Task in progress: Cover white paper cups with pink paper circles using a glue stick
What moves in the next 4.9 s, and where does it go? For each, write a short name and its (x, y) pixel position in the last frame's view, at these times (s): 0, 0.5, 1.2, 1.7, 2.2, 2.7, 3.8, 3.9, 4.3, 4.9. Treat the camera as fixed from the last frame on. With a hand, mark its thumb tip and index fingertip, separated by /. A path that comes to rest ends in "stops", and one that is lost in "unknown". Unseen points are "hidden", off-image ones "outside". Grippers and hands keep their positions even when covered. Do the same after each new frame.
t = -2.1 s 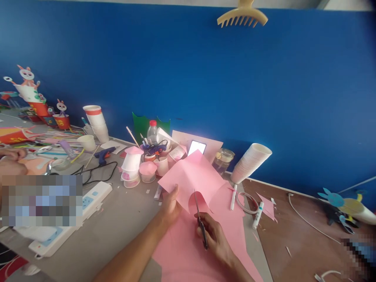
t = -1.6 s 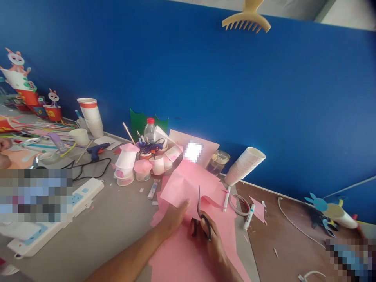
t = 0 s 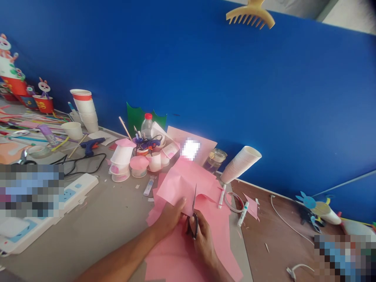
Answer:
left hand: (187, 196)/(186, 217) (186, 196)/(185, 215) (184, 195)/(181, 210) (184, 195)/(178, 207) (183, 194)/(175, 203) (181, 193)/(176, 203) (177, 193)/(168, 197) stops

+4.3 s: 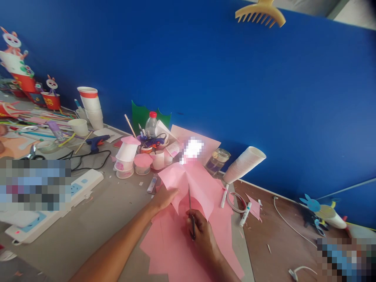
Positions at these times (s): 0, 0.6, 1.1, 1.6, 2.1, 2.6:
left hand: (178, 190)/(170, 194) (181, 192)/(172, 195) (183, 197)/(173, 198) stops

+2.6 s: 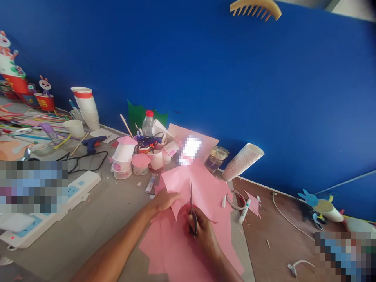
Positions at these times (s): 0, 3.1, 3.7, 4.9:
right hand: (189, 212)/(189, 220) (197, 213)/(194, 216) stops

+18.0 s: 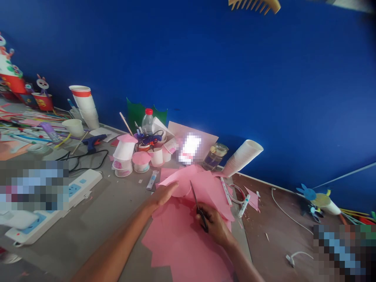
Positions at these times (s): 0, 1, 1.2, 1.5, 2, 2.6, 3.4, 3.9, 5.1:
right hand: (194, 213)/(194, 215) (189, 213)/(186, 211) (189, 212)/(186, 210) (191, 211)/(187, 210) (192, 210)/(188, 207) (193, 210)/(189, 209) (194, 211)/(192, 213) stops

